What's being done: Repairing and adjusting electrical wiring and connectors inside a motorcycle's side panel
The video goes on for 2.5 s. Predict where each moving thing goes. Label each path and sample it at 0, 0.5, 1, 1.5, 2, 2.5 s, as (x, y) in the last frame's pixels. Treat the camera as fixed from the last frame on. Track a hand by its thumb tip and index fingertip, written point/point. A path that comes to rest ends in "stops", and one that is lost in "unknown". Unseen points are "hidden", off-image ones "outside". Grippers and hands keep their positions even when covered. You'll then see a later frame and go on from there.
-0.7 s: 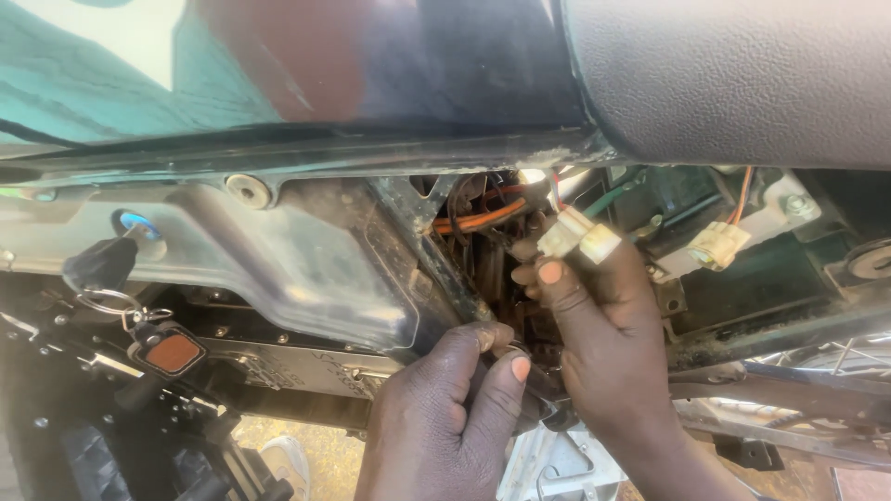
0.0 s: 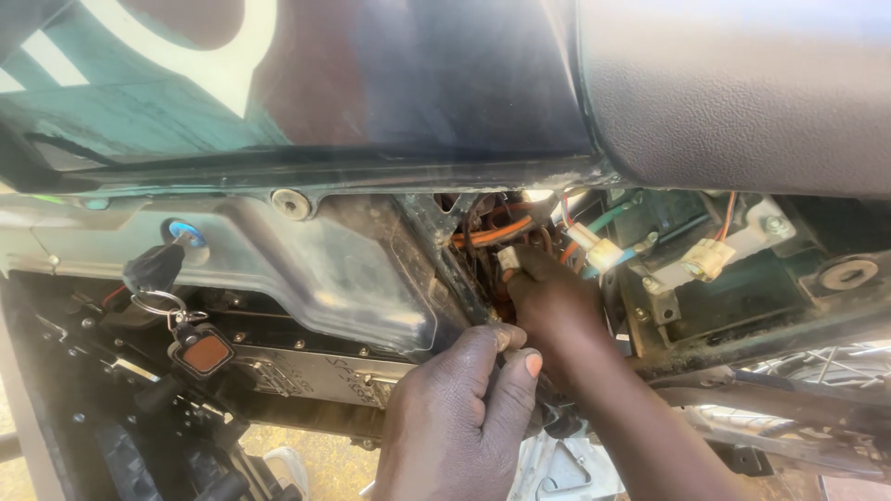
small white wire connector: (510, 260) (494, 241) hidden hidden hidden hidden
left hand: (529, 362)/(526, 337) (543, 357)/(534, 332) (537, 362)/(529, 337) (521, 379)/(516, 350) (545, 383)/(534, 357) (549, 390)/(530, 365)
right hand: (513, 277)/(507, 255) (484, 247)/(490, 244) (503, 239)/(494, 244) (511, 228)/(504, 233) (487, 222)/(478, 212) (490, 224)/(479, 213)

